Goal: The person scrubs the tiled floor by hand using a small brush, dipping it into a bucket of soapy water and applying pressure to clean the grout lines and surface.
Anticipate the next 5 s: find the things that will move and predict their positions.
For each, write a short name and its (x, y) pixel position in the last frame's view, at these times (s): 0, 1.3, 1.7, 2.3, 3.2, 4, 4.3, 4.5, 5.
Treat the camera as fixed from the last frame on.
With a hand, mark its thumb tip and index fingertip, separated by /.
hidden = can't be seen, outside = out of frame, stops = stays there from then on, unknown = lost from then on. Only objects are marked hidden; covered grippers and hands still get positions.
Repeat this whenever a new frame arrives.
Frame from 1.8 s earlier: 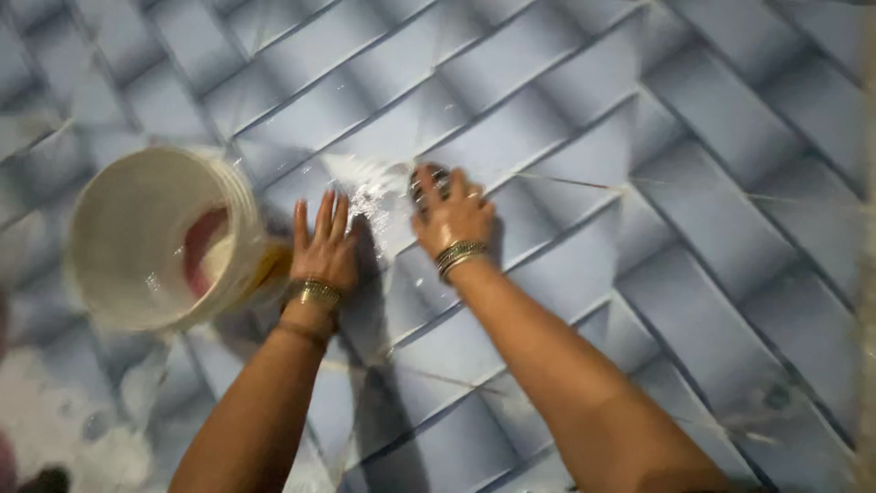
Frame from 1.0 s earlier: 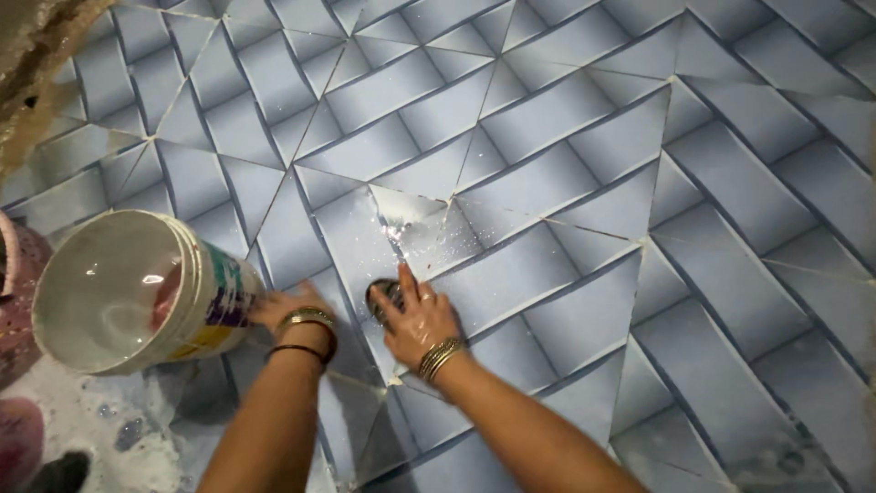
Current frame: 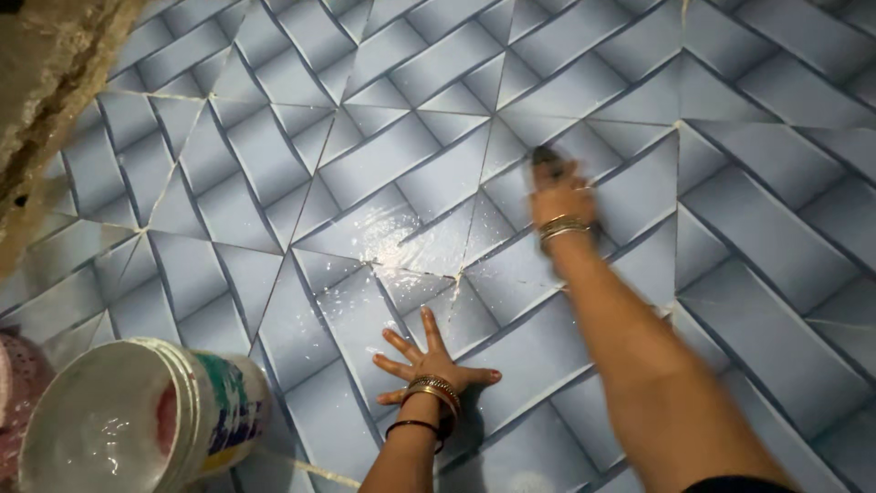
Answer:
small dark scrub brush: (550, 168) (647, 310) (626, 333) (522, 399) (561, 300) (486, 354) (548, 290) (531, 317) (544, 292)
left hand: (500, 380)/(423, 311) (460, 389)/(427, 353) (457, 392)/(424, 355) (462, 392)/(430, 355) (466, 397)/(433, 361) (474, 404)/(447, 358) (476, 393)/(443, 357) stops
right hand: (528, 197)/(542, 163) (617, 341)/(636, 310) (610, 377)/(615, 336) (513, 451)/(520, 390) (551, 338)/(566, 281) (479, 397)/(487, 338) (539, 328)/(551, 274) (520, 362)/(539, 302) (531, 328)/(551, 273)

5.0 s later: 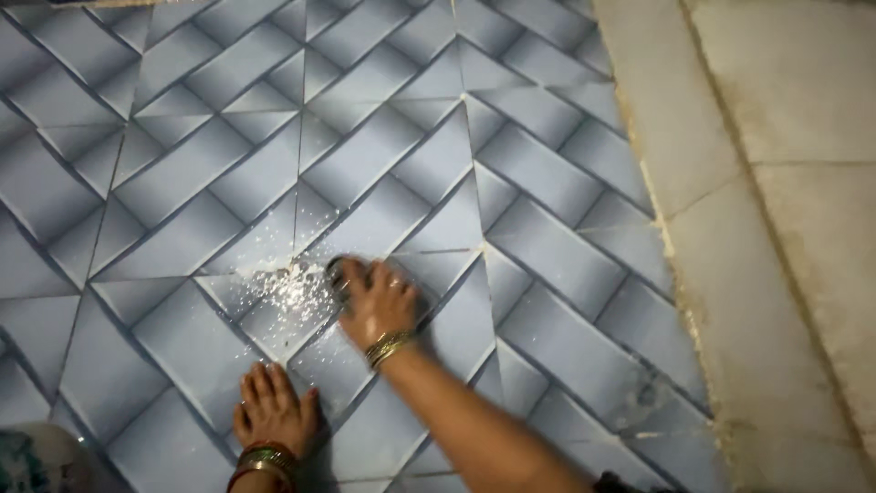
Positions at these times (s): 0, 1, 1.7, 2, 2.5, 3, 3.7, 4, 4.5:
small dark scrub brush: (348, 279) (296, 305) (272, 338) (269, 340) (270, 345) (289, 333) (304, 317) (316, 309) (300, 325)
left hand: (311, 391)/(272, 365) (301, 377)/(279, 342) (289, 376)/(240, 331) (288, 377)/(236, 330) (292, 375)/(234, 321) (300, 375)/(238, 324) (306, 374)/(254, 319) stops
right hand: (341, 316)/(351, 259) (297, 343)/(291, 298) (286, 357)/(272, 315) (290, 366)/(267, 317) (286, 381)/(268, 323) (311, 366)/(282, 318) (316, 364)/(298, 309) (323, 362)/(303, 303) (324, 356)/(298, 303)

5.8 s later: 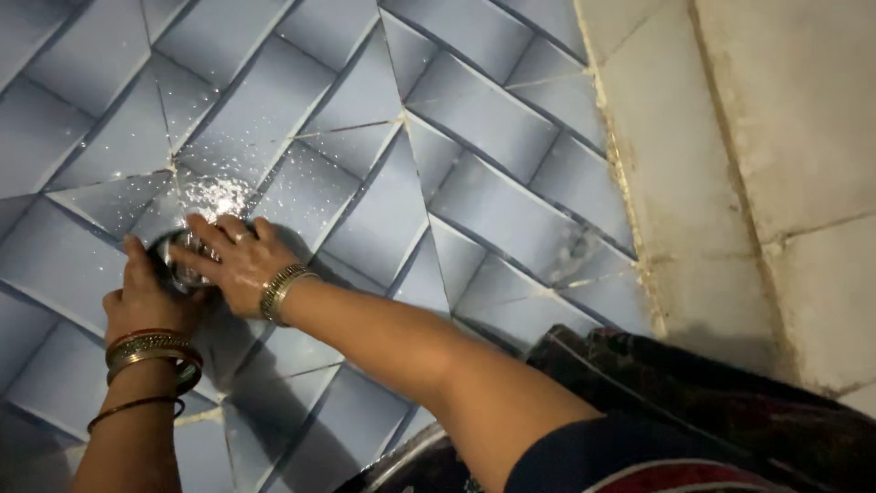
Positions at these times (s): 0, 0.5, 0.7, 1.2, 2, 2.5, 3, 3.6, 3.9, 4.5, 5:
small dark scrub brush: (188, 259) (189, 246) (226, 240) (236, 251) (252, 290) (200, 211) (181, 177) (193, 332) (208, 304) (197, 228) (212, 273)
left hand: (222, 295)/(127, 237) (222, 290)/(159, 250) (236, 296)/(197, 276) (236, 295)/(191, 275) (195, 297)/(152, 290) (199, 272)/(149, 269) (201, 269)/(150, 263) (16, 260)/(69, 254) (12, 233)/(74, 217) (175, 267)/(128, 257) (186, 284)/(140, 245)
right hand: (229, 290)/(171, 243) (221, 293)/(187, 236) (240, 276)/(212, 234) (243, 285)/(233, 236) (289, 313)/(242, 278) (221, 250)/(193, 196) (199, 225)/(181, 173) (194, 343)/(206, 330) (216, 273)/(200, 282) (210, 277)/(200, 224) (238, 314)/(213, 263)

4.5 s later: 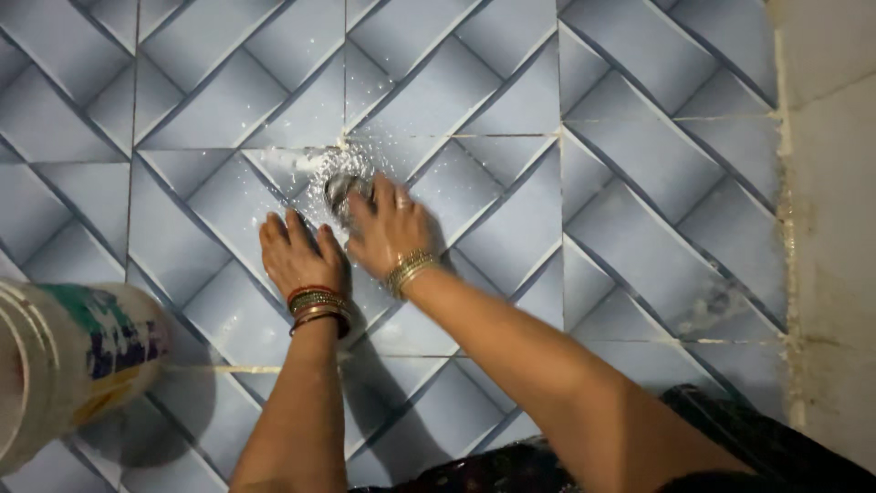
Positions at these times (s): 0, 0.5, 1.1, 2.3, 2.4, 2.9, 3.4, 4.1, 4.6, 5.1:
small dark scrub brush: (350, 199) (356, 243) (373, 200) (335, 248) (372, 243) (316, 246) (364, 253) (298, 259) (321, 242) (282, 244)
left hand: (325, 230)/(289, 213) (331, 248)/(300, 204) (278, 275)/(226, 280) (364, 258)/(318, 234) (401, 257)/(361, 218) (339, 268)/(302, 226) (395, 265)/(352, 231) (329, 255)/(274, 239) (344, 240)/(301, 222) (311, 244)/(263, 226)
right hand: (353, 246)/(354, 196) (370, 286)/(359, 234) (368, 250)/(362, 205) (396, 259)/(395, 209) (399, 257)/(392, 207) (390, 253)/(393, 204) (395, 258)/(395, 205) (394, 258)/(405, 201) stops

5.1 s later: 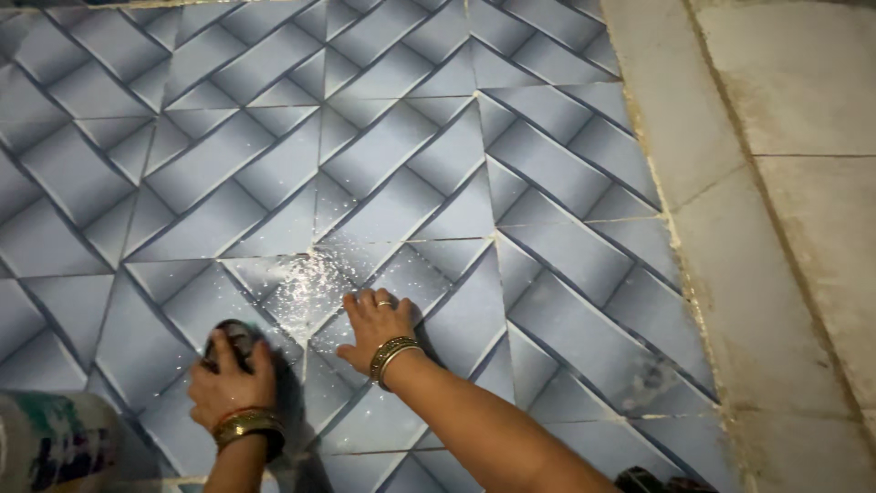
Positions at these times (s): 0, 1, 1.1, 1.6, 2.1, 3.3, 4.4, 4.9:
small dark scrub brush: (234, 348) (223, 372) (287, 358) (150, 381) (199, 367) (223, 356) (279, 331) (307, 344)
left hand: (263, 345)/(216, 331) (257, 364)/(201, 357) (317, 361)/(273, 338) (184, 370)/(128, 365) (233, 366)/(187, 350) (254, 352)/(208, 338) (304, 338)/(272, 310) (325, 375)/(311, 321)

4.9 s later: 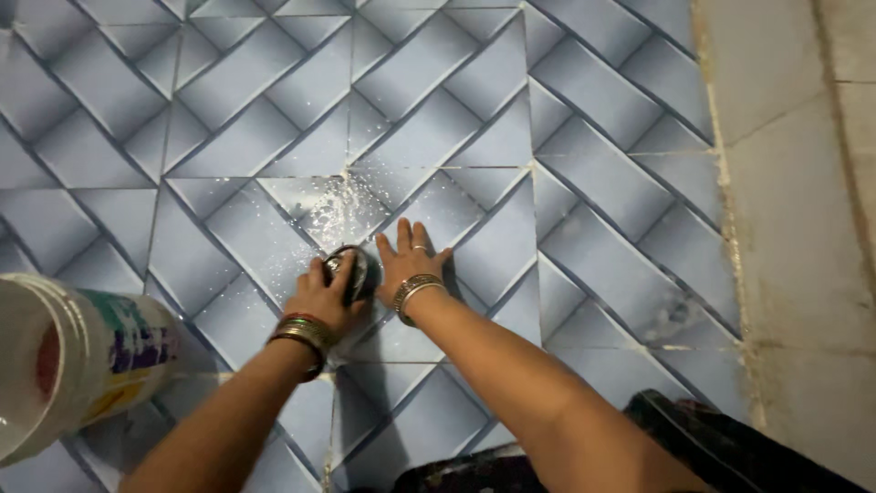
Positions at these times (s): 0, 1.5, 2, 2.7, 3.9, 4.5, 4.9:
small dark scrub brush: (346, 274) (282, 287) (289, 280) (345, 286) (294, 209) (352, 261) (354, 259)
white plastic bucket with colorful label: (71, 359) (71, 359) (23, 314) (129, 254) stops
left hand: (364, 305)/(351, 251) (309, 315)/(282, 274) (290, 299)/(277, 277) (366, 312)/(360, 271) (326, 226)/(302, 196) (373, 281)/(357, 241) (378, 282)/(359, 245)
right hand: (380, 292)/(379, 235) (286, 298)/(281, 236) (178, 322)/(174, 318) (338, 281)/(333, 241) (446, 316)/(449, 281) stops

